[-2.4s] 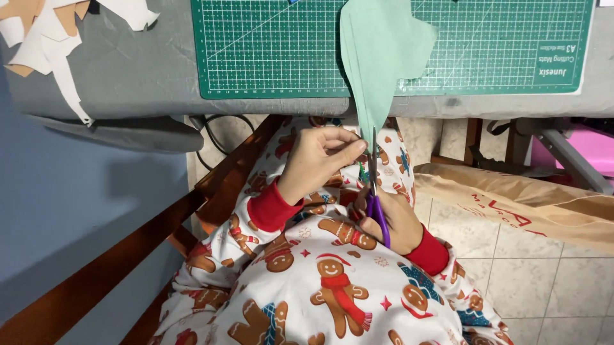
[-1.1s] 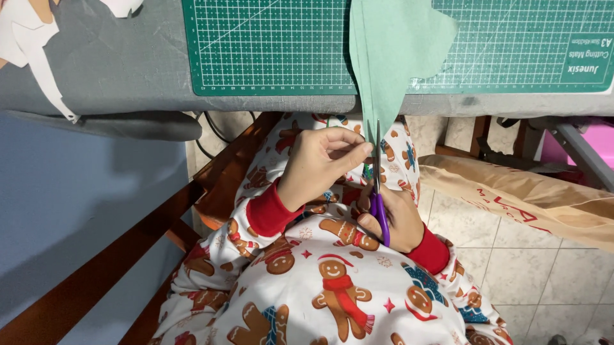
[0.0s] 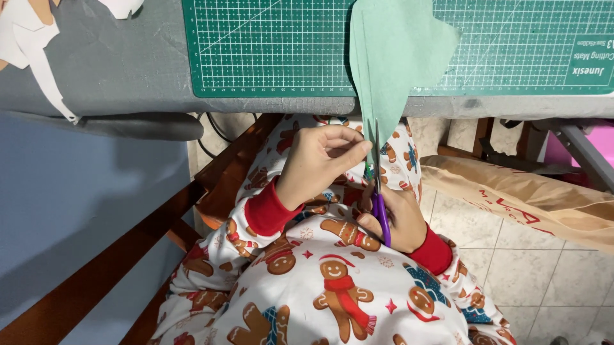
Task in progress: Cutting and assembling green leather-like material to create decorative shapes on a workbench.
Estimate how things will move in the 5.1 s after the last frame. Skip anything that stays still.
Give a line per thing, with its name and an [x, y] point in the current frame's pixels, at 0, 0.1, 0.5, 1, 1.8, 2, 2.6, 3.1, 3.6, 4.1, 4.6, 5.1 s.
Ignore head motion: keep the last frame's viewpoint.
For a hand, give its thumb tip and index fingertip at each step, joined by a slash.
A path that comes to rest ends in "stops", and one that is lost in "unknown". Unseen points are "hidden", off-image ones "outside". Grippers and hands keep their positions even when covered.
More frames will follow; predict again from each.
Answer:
large mint green leather-like sheet: [395, 58] [395, 57] [395, 57] [394, 63] [395, 70] [395, 71] [394, 74] [395, 79] [396, 84] [396, 86] stops
left hand: [364, 146]/[365, 148] [365, 146]/[365, 149] [365, 137]/[364, 138] [365, 142]/[364, 145] [364, 141]/[364, 145] [364, 142]/[364, 146] [360, 136]/[360, 141] [361, 141]/[360, 145] [359, 140]/[356, 146] [360, 140]/[357, 147] [358, 136]/[353, 146] [357, 135]/[355, 147]
right hand: [357, 220]/[367, 208] [357, 221]/[367, 206] [358, 221]/[367, 210] [356, 220]/[366, 207] [359, 221]/[369, 208] [358, 222]/[370, 210] [360, 222]/[373, 211] [357, 218]/[377, 211] [356, 219]/[375, 209] [357, 216]/[379, 212] stops

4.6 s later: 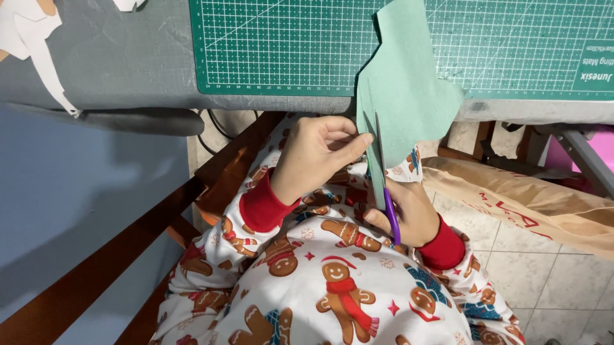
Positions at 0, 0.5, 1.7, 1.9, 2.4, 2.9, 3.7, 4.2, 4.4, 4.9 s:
purple-handled scissors: [386, 188] [386, 187] [381, 183] [382, 182] [382, 182] [380, 177] [382, 156] [409, 50] [412, 29] outside
large mint green leather-like sheet: [405, 92] [405, 92] [400, 99] [402, 101] [402, 99] [401, 101] [415, 75] outside outside outside
narrow mint green leather-like strip: hidden hidden hidden hidden hidden hidden hidden [395, 20] outside [366, 66]
left hand: [365, 138]/[359, 148] [364, 137]/[361, 149] [359, 129]/[358, 138] [360, 132]/[360, 141] [358, 124]/[360, 132] [357, 125]/[357, 131] [363, 107]/[367, 111] outside outside [391, 26]/[400, 11]
right hand: [360, 221]/[381, 211] [361, 218]/[384, 213] [359, 218]/[378, 208] [359, 217]/[380, 207] [360, 215]/[382, 210] [357, 214]/[378, 204] [359, 192]/[380, 185] [369, 96]/[396, 109] [373, 78]/[402, 98] [488, 49]/[490, 44]

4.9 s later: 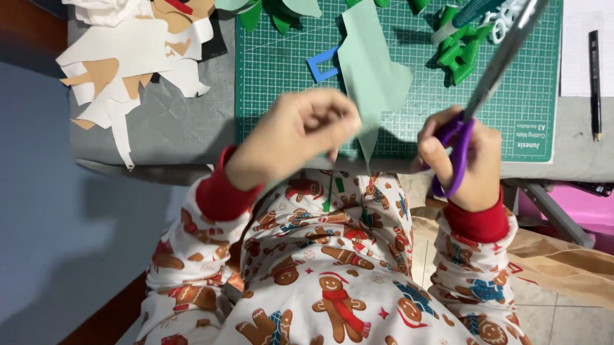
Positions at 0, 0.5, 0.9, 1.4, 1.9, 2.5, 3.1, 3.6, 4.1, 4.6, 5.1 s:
purple-handled scissors: [470, 113] [410, 63] [399, 53] [325, 58] [367, 143] [443, 166] [430, 178] [387, 232] [380, 226] stops
large mint green leather-like sheet: [370, 75] [370, 75] [364, 75] [261, 83] [188, 97] stops
narrow mint green leather-like strip: [346, 151] [332, 189] [341, 201] [350, 214] [361, 174] [374, 127] [360, 135] [359, 133] [365, 138] stops
left hand: [355, 134]/[360, 126] [327, 177]/[329, 171] [331, 194]/[331, 190] [341, 211]/[345, 206] [328, 173]/[326, 155] [368, 188]/[365, 186] [368, 183]/[369, 182] [365, 182]/[367, 185] [365, 190]/[367, 191] stops
right hand: [419, 142]/[424, 137] [382, 90]/[401, 75] [372, 93]/[408, 72] [296, 108]/[299, 73] [331, 168]/[347, 143] [393, 177]/[415, 181] [382, 190]/[403, 190] [368, 268]/[378, 246] [361, 258]/[371, 245] stops

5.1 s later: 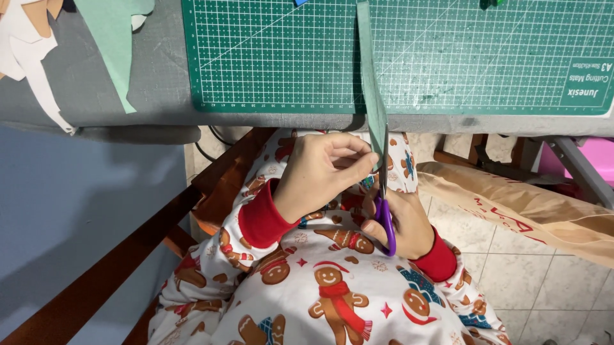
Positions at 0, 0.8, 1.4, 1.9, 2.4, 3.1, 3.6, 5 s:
narrow mint green leather-like strip: [370, 86] [367, 90] [370, 95] [369, 100] [370, 107] [373, 115] [369, 118] [368, 132]
left hand: [369, 157]/[371, 157] [369, 146]/[368, 146] [369, 148]/[369, 150] [367, 145]/[368, 147] [367, 147]/[368, 150] [368, 146]/[368, 148] [368, 144]/[369, 145] [361, 138]/[363, 140]

